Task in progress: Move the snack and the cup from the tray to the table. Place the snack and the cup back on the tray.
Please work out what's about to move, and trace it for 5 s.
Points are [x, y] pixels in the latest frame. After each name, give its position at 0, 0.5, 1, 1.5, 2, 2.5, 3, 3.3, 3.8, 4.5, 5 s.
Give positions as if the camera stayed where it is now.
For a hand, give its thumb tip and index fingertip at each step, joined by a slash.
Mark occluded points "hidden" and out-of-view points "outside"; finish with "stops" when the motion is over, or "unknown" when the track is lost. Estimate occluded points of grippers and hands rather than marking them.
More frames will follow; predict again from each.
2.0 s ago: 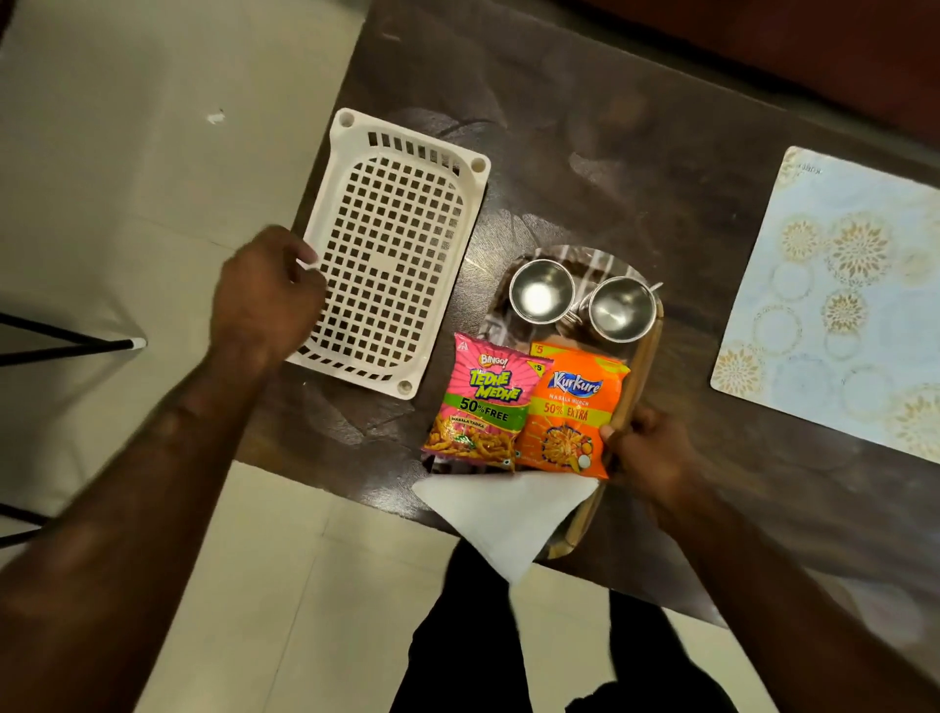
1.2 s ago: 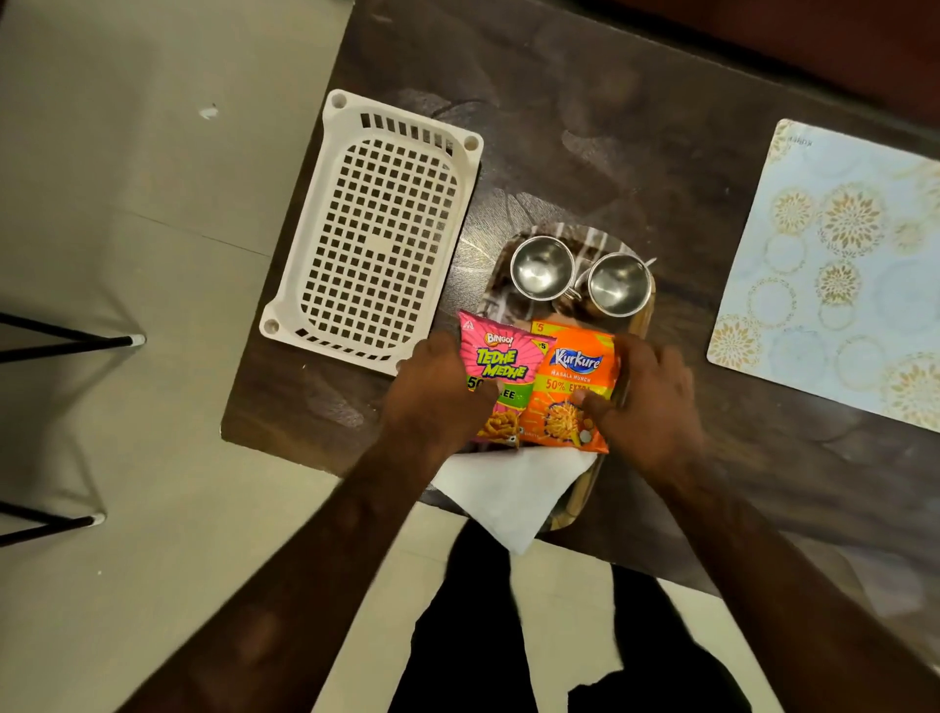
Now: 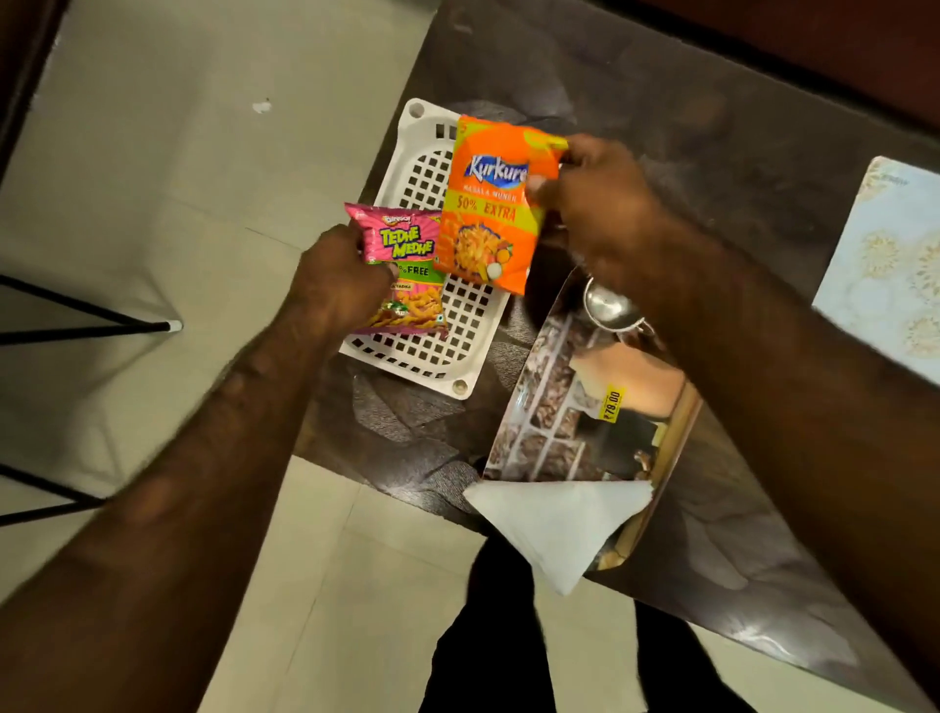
white paper napkin: [560, 522] [560, 522] [560, 522] [560, 522] [560, 522] [560, 522] [560, 522] [579, 503] [590, 525] [559, 522] [600, 564]
left hand: [391, 266]/[380, 255] [556, 343]/[538, 298] [614, 329]/[604, 260] [595, 326]/[629, 257] [610, 333]/[623, 257] [609, 330]/[621, 255] [555, 396]/[555, 376] [545, 457]/[546, 403] [546, 506]/[565, 477] [556, 599]/[562, 575] [555, 540]/[550, 499]
right hand: [532, 187]/[525, 162] [757, 293]/[714, 245] [687, 356]/[700, 289] [673, 325]/[726, 319] [677, 357]/[720, 283] [679, 343]/[724, 286] [724, 439]/[716, 421] [595, 477]/[597, 430] [621, 507]/[595, 464] [565, 518]/[558, 462] [597, 544]/[590, 525]

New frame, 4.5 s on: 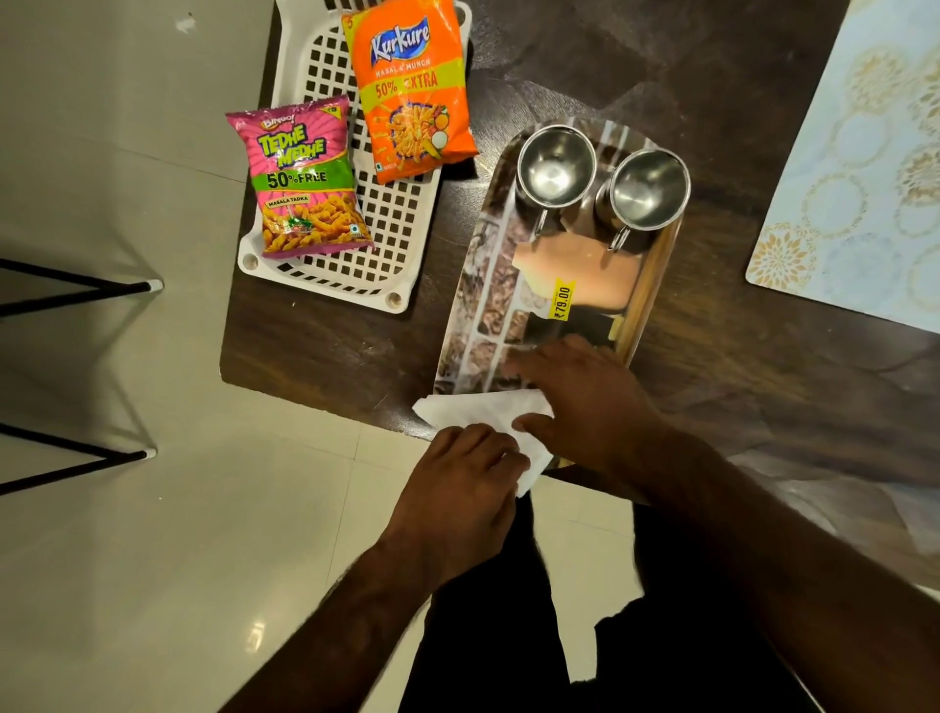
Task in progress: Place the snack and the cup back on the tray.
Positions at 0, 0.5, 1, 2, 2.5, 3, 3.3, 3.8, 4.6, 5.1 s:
pink Tedhe Medhe snack packet: [301, 178] [301, 178] [301, 178] [301, 178] [301, 178] [301, 178] [301, 178] [301, 178] [300, 175] [344, 176]
orange Kurkure snack packet: [410, 85] [410, 85] [410, 85] [410, 85] [402, 82] [439, 149] [554, 347] [594, 317] [600, 311] [600, 311]
white paper napkin: [499, 422] [533, 457] [524, 411] [477, 361] stops
left hand: [509, 496]/[517, 474] [506, 441]/[502, 404] [482, 390]/[467, 361] [431, 197]/[406, 170] [456, 144]/[439, 92] [458, 253]/[460, 238] [582, 464]/[590, 424] [569, 383]/[570, 340] [288, 174]/[229, 166] [369, 172]/[328, 171]
right hand: [516, 420]/[510, 366] [547, 441]/[540, 424] [566, 396]/[568, 379] [564, 364]/[570, 358] [546, 384]/[543, 367] [547, 342]/[533, 336] [588, 360]/[558, 353] [616, 332]/[606, 320] [622, 376]/[626, 335] [597, 391]/[591, 357]

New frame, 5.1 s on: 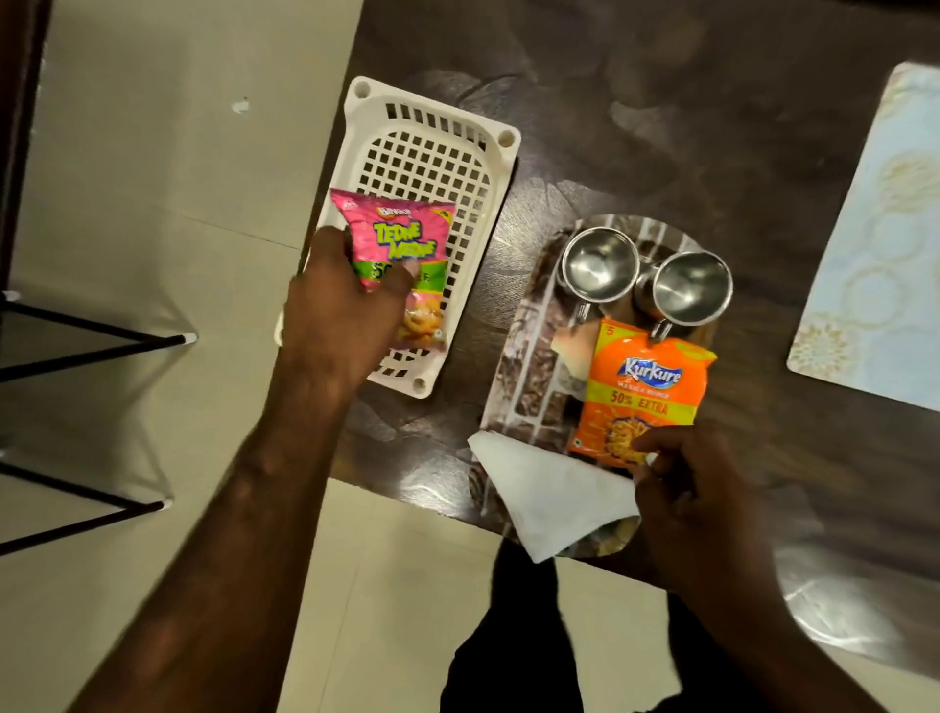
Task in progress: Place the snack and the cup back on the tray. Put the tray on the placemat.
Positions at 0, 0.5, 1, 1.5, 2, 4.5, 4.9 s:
white plastic basket: [402, 238] [402, 238] [402, 238] hidden hidden [484, 8] [484, 8]
printed serving tray: [595, 385] [595, 385] [595, 385] [595, 385] [595, 385] [644, 415] outside
pink Tedhe Medhe snack packet: [397, 271] [548, 383] [553, 377] stops
orange Kurkure snack packet: [642, 400] [642, 400] [650, 397] [642, 422] [639, 431] stops
left hand: [422, 272]/[382, 268] [556, 384]/[528, 373] [564, 377]/[515, 346] unknown
right hand: [642, 484]/[638, 453] [650, 498]/[646, 472] [592, 450]/[587, 379] unknown

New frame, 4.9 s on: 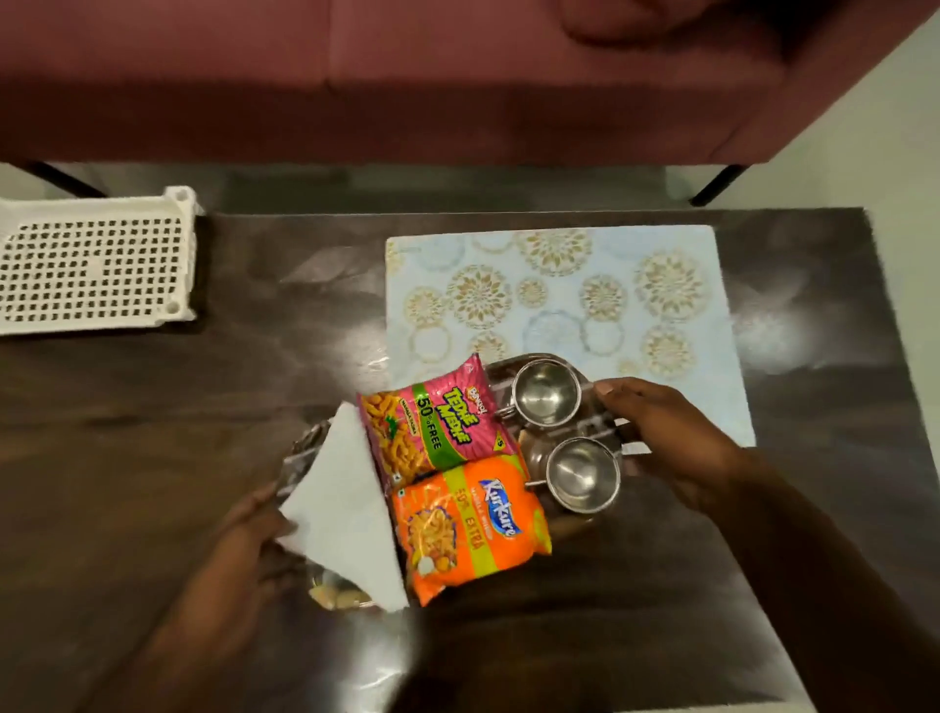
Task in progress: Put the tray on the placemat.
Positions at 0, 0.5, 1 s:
printed serving tray: [448, 482] [553, 353] [550, 343]
left hand: [296, 535]/[307, 491] [448, 338]/[445, 314] [452, 335]/[443, 315]
right hand: [600, 388]/[580, 397] [719, 320]/[702, 322] [707, 300]/[696, 303]

